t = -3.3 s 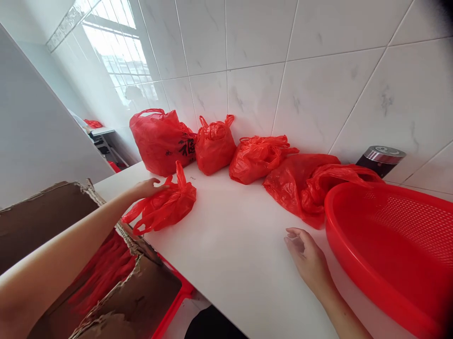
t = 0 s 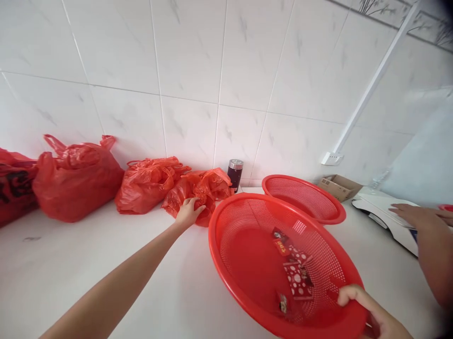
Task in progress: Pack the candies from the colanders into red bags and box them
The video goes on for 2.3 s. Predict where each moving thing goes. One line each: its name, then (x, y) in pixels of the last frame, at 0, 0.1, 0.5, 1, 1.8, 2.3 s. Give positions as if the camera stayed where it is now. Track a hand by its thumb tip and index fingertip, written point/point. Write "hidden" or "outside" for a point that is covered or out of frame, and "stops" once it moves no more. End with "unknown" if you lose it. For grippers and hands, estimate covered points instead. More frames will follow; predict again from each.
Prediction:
red plastic colander: hidden (283, 252) (272, 232) stops
small red plastic bag: (203, 200) (201, 199) (194, 177) (183, 171) (183, 193) (183, 196)
bunch of wrapped candies: hidden (295, 259) (287, 246) stops
left hand: (203, 203)/(201, 199) (199, 200)/(197, 198) (187, 182)/(188, 181) (160, 181)/(161, 182) (181, 187)/(188, 183) (164, 188)/(168, 186)

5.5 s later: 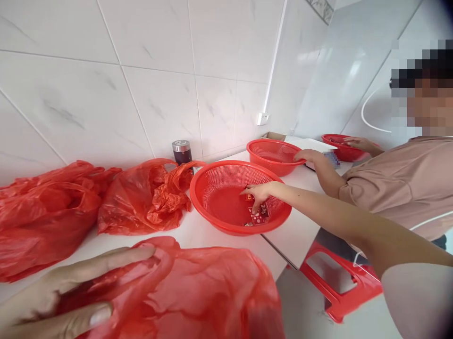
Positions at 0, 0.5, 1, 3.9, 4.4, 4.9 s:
small red plastic bag: hidden (181, 301) (200, 297) hidden (105, 281) (89, 291)
bunch of wrapped candies: (257, 209) (258, 206) (255, 205) hidden (113, 332) outside
right hand: (256, 213)/(242, 193) (257, 216)/(248, 204) (252, 213)/(246, 202) unknown

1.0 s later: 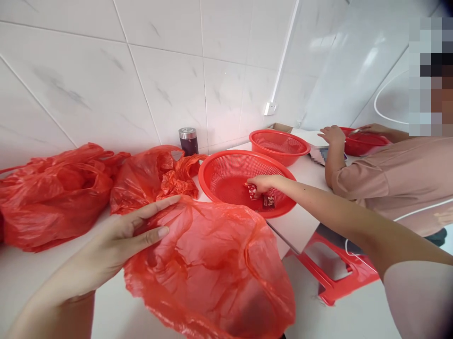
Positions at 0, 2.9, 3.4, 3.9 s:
small red plastic bag: (212, 268) hidden (134, 245) (122, 250)
bunch of wrapped candies: (259, 194) hidden (148, 279) (128, 299)

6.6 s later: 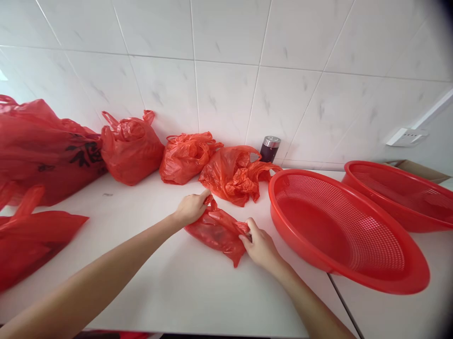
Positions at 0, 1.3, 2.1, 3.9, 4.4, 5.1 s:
red plastic colander: (343, 229) (343, 229) (343, 229) (343, 227) (334, 152) (431, 118)
red plastic colander: (403, 194) (403, 194) hidden (440, 175) (449, 223) (319, 250)
small red plastic bag: (218, 232) (209, 240) (6, 244) hidden hidden hidden
bunch of wrapped candies: hidden hidden hidden (425, 200) (394, 226) (329, 277)
left hand: (206, 202)/(209, 202) (207, 208)/(215, 198) (48, 230)/(29, 236) (297, 228)/(292, 238) (271, 196)/(268, 198) (340, 159)/(337, 149)
right hand: (244, 237)/(245, 234) (239, 247)/(244, 257) (235, 249)/(237, 247) (429, 211)/outside (402, 241)/(418, 240) (410, 334)/(417, 318)

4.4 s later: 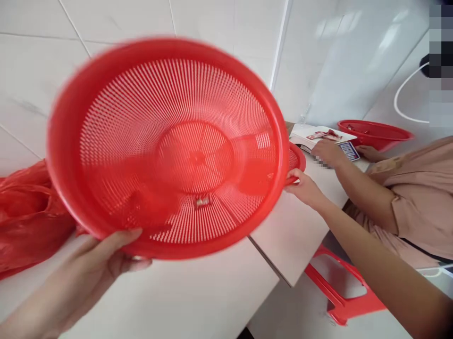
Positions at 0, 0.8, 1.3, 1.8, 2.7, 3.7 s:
red plastic colander: (173, 151) (243, 91) (258, 154) (277, 152) stops
red plastic colander: (292, 165) (210, 262) (228, 256) (238, 223) (216, 197) (216, 197)
small red plastic bag: (152, 205) (152, 205) (152, 205) (152, 205) (148, 206) (134, 220)
bunch of wrapped candies: (274, 179) (247, 257) (247, 267) (249, 237) (230, 210) (230, 210)
left hand: (148, 226)/(152, 227) (210, 146)/(207, 137) (235, 154)/(233, 157) (177, 171)/(175, 169) (158, 205)/(153, 203) (136, 213)/(138, 199)
right hand: (282, 187)/(287, 181) (292, 272)/(292, 256) (304, 305)/(294, 283) (287, 257)/(285, 246) (201, 301)/(198, 245) (153, 229)/(136, 226)

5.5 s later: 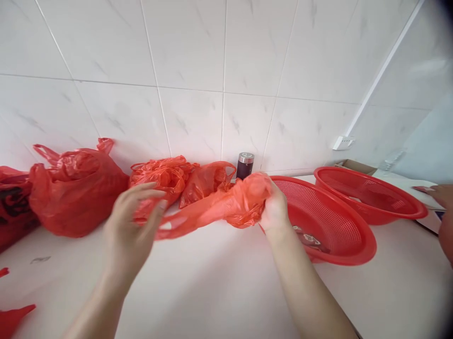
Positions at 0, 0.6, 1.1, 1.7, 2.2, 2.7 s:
small red plastic bag: (226, 205) (222, 209) (206, 215) (201, 241) (211, 255) (207, 269)
left hand: (167, 203)/(165, 196) (214, 227)/(210, 217) (181, 213)/(179, 207) (160, 215)/(161, 211) (203, 265)/(216, 249) (162, 305)/(209, 267)
right hand: (258, 177)/(257, 179) (241, 180)/(233, 180) (282, 186)/(278, 178) (228, 251)/(223, 240) (231, 251)/(218, 235) (233, 257)/(217, 245)

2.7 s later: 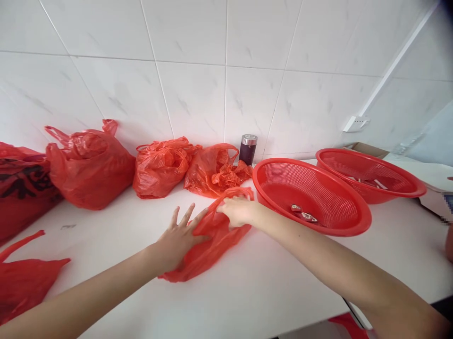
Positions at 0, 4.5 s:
small red plastic bag: (209, 237) (233, 257)
bunch of wrapped candies: (304, 214) (241, 255)
left hand: (171, 263)/(211, 237) (203, 231)/(199, 207)

